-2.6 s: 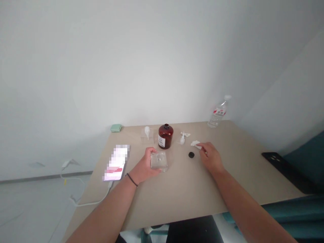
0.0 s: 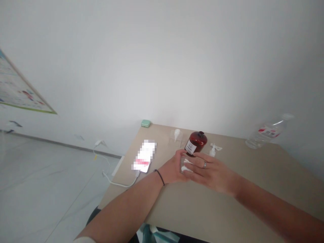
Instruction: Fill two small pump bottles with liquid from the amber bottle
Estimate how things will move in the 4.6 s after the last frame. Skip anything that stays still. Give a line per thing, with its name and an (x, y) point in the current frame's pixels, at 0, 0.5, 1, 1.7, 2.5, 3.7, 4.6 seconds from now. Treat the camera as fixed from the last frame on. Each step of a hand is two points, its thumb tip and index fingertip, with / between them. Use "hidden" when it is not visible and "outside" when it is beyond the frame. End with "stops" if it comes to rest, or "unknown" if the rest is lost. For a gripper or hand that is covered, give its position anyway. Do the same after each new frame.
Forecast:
white pump head: (213, 152) (213, 152) (213, 152) (220, 153) (192, 158) stops
crumpled white tissue: (185, 166) (196, 173) (240, 168) stops
left hand: (192, 183)/(188, 152) (192, 181)/(187, 152) (191, 180)/(186, 154) (192, 182)/(186, 153) (193, 180)/(186, 146) (193, 175)/(194, 151) (193, 176)/(193, 153)
right hand: (192, 173)/(182, 174) (203, 179)/(191, 182) (239, 165)/(236, 163) (216, 155)/(214, 149) (188, 161)/(187, 155) (186, 159)/(188, 155) (191, 161)/(187, 154)

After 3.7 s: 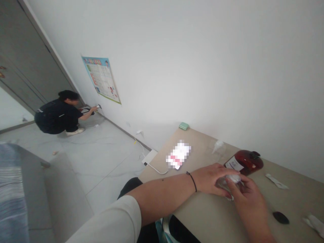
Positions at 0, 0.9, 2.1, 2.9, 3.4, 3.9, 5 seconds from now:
right hand: (226, 176)/(230, 174) (233, 181)/(228, 172) (233, 182)/(230, 173) (230, 181)/(229, 175) (229, 181)/(231, 175) (233, 182)/(230, 174) (232, 182)/(230, 175)

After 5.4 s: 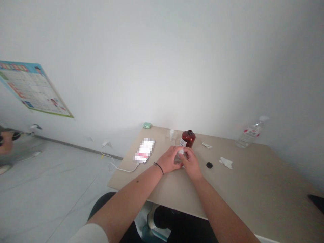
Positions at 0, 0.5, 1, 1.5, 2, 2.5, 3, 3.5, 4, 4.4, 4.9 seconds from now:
clear square bottle: (179, 157) (178, 158) (179, 158) (178, 158) (180, 159) (178, 158) (178, 158) (178, 158) (178, 158) (178, 162) (175, 164)
white pump head: (181, 151) (180, 152) (181, 152) (180, 152) (181, 153) (179, 154) (179, 154) (179, 154) (180, 153) (180, 155) (177, 159)
crumpled white tissue: (226, 163) (226, 163) (226, 163) (226, 163) (226, 163) (222, 160) (221, 161) (215, 159) hidden hidden hidden
left hand: (182, 165)/(184, 148) (181, 165)/(184, 148) (183, 165)/(184, 148) (182, 165)/(183, 147) (182, 165)/(183, 148) (180, 167)/(175, 143) (179, 169)/(175, 144) (179, 168)/(174, 144) (180, 167)/(177, 151) (179, 170)/(174, 152) (177, 173)/(176, 156)
right hand: (179, 153)/(179, 151) (179, 153)/(180, 152) (181, 154)/(177, 149) (180, 153)/(177, 149) (207, 154)/(202, 149) (227, 164)/(222, 159) (224, 164)/(220, 160) (215, 161)/(213, 156) (182, 162)/(180, 152) (180, 167)/(180, 154) (175, 168)/(174, 159)

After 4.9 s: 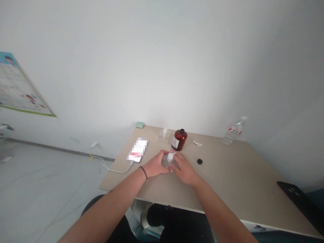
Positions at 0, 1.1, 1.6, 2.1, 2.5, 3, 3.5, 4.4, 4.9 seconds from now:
clear square bottle: (169, 161) (167, 167) (169, 170) (168, 168) (167, 166) (169, 171) (173, 171) (164, 172) (166, 180)
white pump head: (171, 157) (169, 160) (171, 163) (171, 161) (170, 161) (170, 166) (173, 161) (162, 162) (170, 170)
crumpled white tissue: hidden hidden hidden hidden hidden hidden (186, 171) (178, 181) (179, 175)
left hand: (171, 170)/(170, 154) (163, 171)/(159, 154) (169, 179)/(168, 161) (171, 178)/(167, 158) (170, 177)/(168, 160) (169, 182)/(168, 160) (169, 176)/(164, 157) (172, 179)/(155, 160) (172, 194)/(162, 159)
right hand: (169, 165)/(168, 157) (166, 171)/(168, 158) (169, 176)/(169, 160) (165, 175)/(171, 160) (170, 169)/(167, 158) (182, 156)/(169, 160) (190, 174)/(180, 160) (185, 193)/(176, 171) (183, 179)/(175, 168)

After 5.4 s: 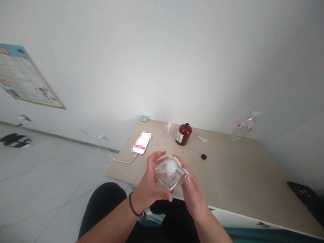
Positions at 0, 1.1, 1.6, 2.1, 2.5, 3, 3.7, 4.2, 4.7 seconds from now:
clear square bottle: (171, 174) (174, 178) (176, 173) (178, 181) (176, 180) (178, 178) (174, 177) (171, 174) (167, 152)
white pump head: (171, 166) (178, 172) (179, 165) (181, 175) (177, 170) (174, 169) (177, 173) (175, 170) (169, 146)
crumpled white tissue: (184, 171) hidden (185, 184) (185, 185) (185, 186) (183, 180) (180, 175) (179, 172) (209, 148)
left hand: (171, 199)/(161, 154) (176, 192)/(174, 159) (175, 184)/(169, 157) (182, 199)/(172, 166) (179, 200)/(171, 159) (183, 199)/(172, 156) (180, 189)/(167, 162) (178, 188)/(166, 162) (172, 160)/(162, 144)

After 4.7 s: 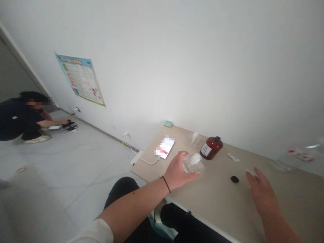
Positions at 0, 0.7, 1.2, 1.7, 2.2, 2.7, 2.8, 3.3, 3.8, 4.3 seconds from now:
clear square bottle: (193, 164) (187, 168) (188, 170) (188, 170) (188, 170) (195, 136) (191, 129) (183, 133) (184, 136) (186, 138)
white pump head: (196, 159) (190, 163) (190, 165) (190, 165) (191, 165) (200, 126) (196, 119) (185, 126) (187, 130) (187, 133)
crumpled white tissue: (250, 173) (240, 175) stops
black bottle cap: (235, 180) (235, 180) (232, 180) (214, 178) stops
left hand: (198, 175)/(187, 155) (190, 176)/(184, 160) (190, 178)/(184, 161) (191, 179)/(185, 162) (191, 180)/(186, 162) (193, 177)/(183, 154) (192, 176)/(183, 154) (190, 174)/(186, 156) stops
right hand: (242, 171)/(247, 166) (232, 181)/(232, 175) (228, 179)/(229, 178) (209, 176)/(206, 170) (191, 168)/(188, 165) (199, 128)/(198, 126) (195, 121)/(196, 118) (183, 127)/(185, 125) (184, 132)/(186, 129) (202, 127)/(198, 125)

